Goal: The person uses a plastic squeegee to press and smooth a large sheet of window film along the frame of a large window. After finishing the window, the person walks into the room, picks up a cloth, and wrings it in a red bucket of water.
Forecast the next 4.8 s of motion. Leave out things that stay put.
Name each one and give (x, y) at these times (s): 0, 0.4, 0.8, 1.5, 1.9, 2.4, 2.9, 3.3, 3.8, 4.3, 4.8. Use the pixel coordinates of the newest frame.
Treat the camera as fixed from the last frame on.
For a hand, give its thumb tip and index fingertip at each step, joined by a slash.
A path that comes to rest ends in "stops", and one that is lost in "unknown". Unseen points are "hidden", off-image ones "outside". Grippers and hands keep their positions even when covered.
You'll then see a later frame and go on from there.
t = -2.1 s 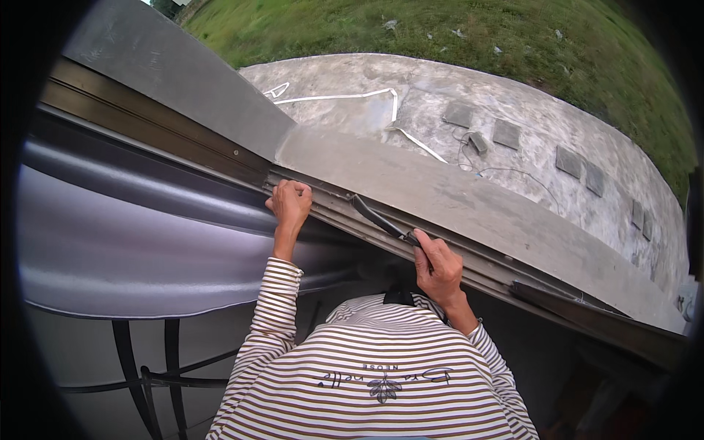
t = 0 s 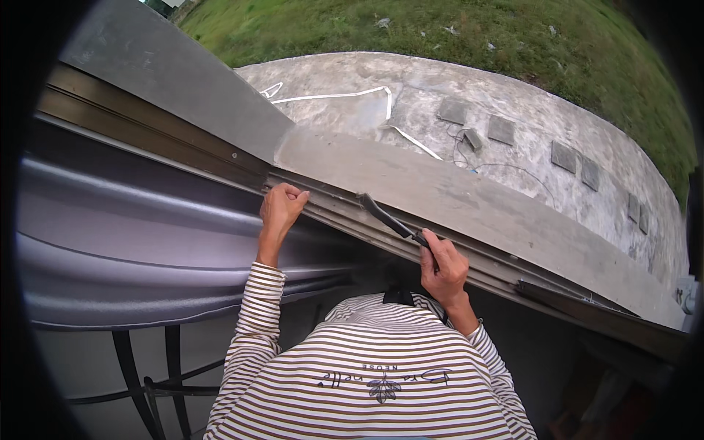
left hand: (305, 193)/(295, 194) (305, 191)/(300, 194) (297, 161)/(294, 156) (312, 201)/(310, 193) (312, 203)/(314, 195) (309, 207)/(315, 197) (314, 200)/(304, 197) (313, 194)/(305, 195) (304, 181)/(300, 183) (305, 192)/(301, 191) (310, 182)/(306, 183)

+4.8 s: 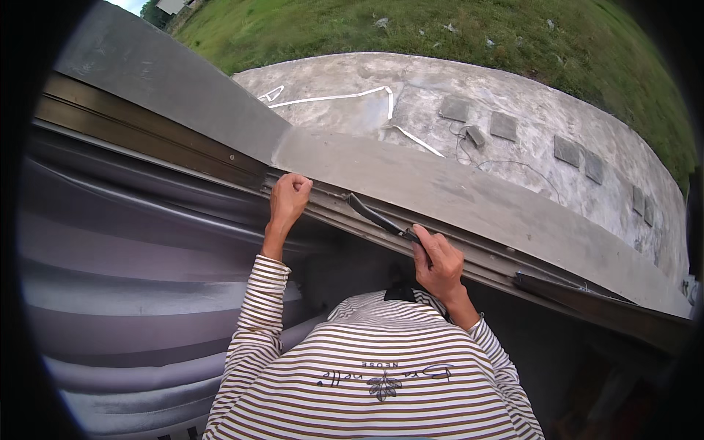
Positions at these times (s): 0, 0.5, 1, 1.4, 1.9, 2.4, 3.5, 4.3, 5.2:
black narrow crevice brush: (389, 225) (390, 226) (390, 226) (390, 226) (392, 225) (391, 224) (392, 228) (355, 195) (315, 180)
left hand: (307, 180)/(304, 182) (308, 194)/(300, 196) (309, 171)/(309, 171) (308, 193)/(308, 190) (310, 194)/(311, 194) (303, 162)/(310, 156) (313, 205)/(303, 205) (296, 197)/(279, 184) (307, 199)/(286, 183)

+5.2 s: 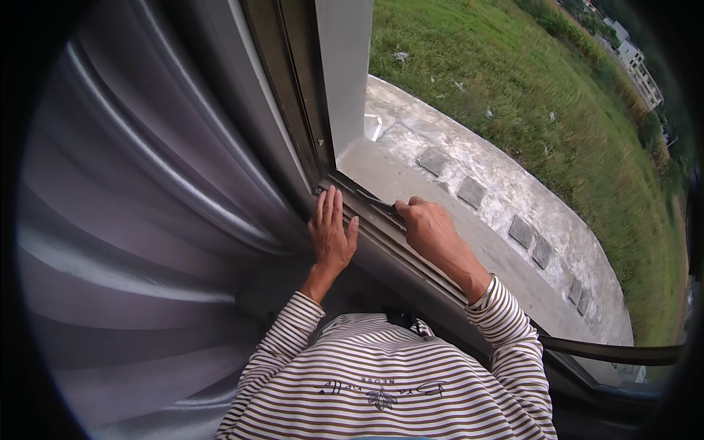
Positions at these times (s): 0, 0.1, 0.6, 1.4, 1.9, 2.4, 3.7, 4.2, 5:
black narrow crevice brush: (388, 207) (388, 202) (409, 219) (394, 208) (405, 218) (432, 237) (478, 269) (485, 273) (486, 272)
right hand: (409, 216)/(399, 209) (411, 215)/(404, 208) (432, 234)/(419, 216) (415, 225)/(407, 212) (424, 236)/(419, 223) (456, 256)/(446, 237) (485, 293)/(492, 278) (491, 297)/(499, 283) (492, 294)/(500, 279)

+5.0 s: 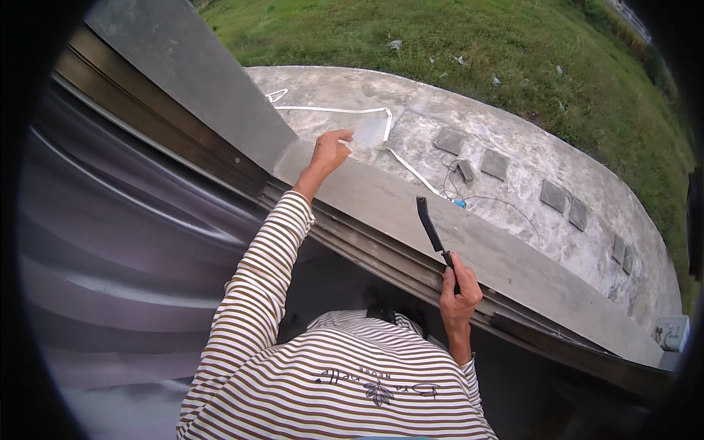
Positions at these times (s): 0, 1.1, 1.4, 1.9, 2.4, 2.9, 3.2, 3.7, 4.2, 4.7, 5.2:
left hand: (348, 144)/(349, 141) (317, 204)/(309, 204) (316, 204)/(312, 208) (313, 172)/(316, 173) (304, 208)/(306, 198) (327, 224)/(335, 214) (311, 212)/(314, 200) (328, 220)/(330, 210) (330, 225)/(333, 211) (345, 226)/(344, 214) (358, 222)/(348, 219)

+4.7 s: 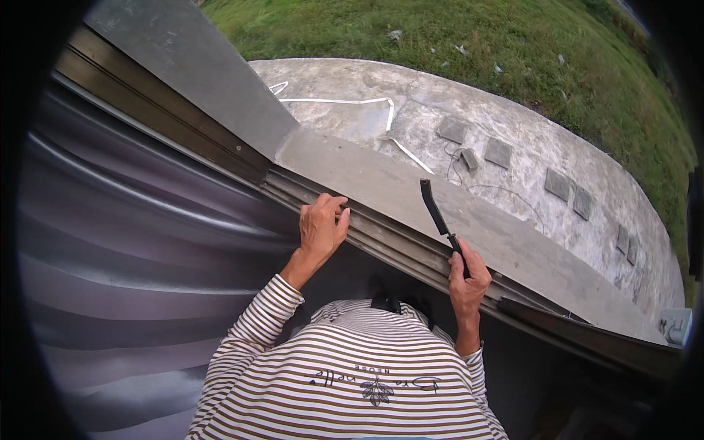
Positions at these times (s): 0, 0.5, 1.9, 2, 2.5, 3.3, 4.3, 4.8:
black narrow crevice brush: (443, 229) (442, 229) (446, 231) (446, 231) (446, 231) (442, 235) (415, 154) (422, 153)
left hand: (348, 212)/(346, 201) (360, 209)/(350, 206) (337, 200)/(333, 197) (341, 202)/(336, 200) (368, 215)/(361, 216) (363, 212)/(361, 215) (305, 177)/(297, 160) (303, 179)/(299, 162)
right hand: (457, 255)/(460, 239) (457, 255)/(459, 239) (459, 259)/(461, 241) (459, 259)/(461, 241) (459, 257)/(461, 240) (458, 261)/(458, 243) (433, 166)/(428, 158) (444, 170)/(437, 155)

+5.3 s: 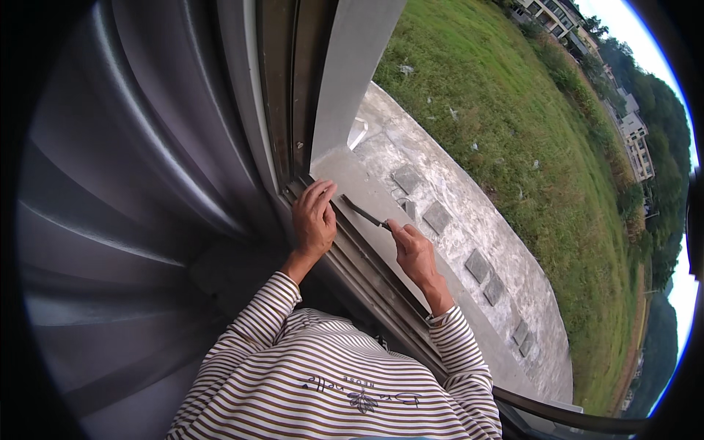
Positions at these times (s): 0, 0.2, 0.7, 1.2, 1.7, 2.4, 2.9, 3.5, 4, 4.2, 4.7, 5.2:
black narrow crevice brush: (376, 221) (412, 194) (387, 175) (338, 192) (403, 207) (380, 224) (368, 196) (369, 240) (414, 218) (367, 210) (379, 206) (405, 254)
left hand: (327, 203)/(335, 185) (325, 203)/(333, 181) (315, 204)/(312, 174) (315, 204)/(314, 175) (313, 205)/(317, 177) (313, 205)/(321, 178) stops
right hand: (397, 237)/(389, 222) (421, 214)/(420, 200) (400, 192)/(397, 181) (358, 209)/(349, 195) (428, 225)/(419, 210) (400, 246)/(393, 228) (388, 217)/(381, 200) (393, 260)/(383, 243) (425, 237)/(423, 222) (395, 228)/(383, 210) (399, 224)/(393, 214) (423, 278)/(419, 261)

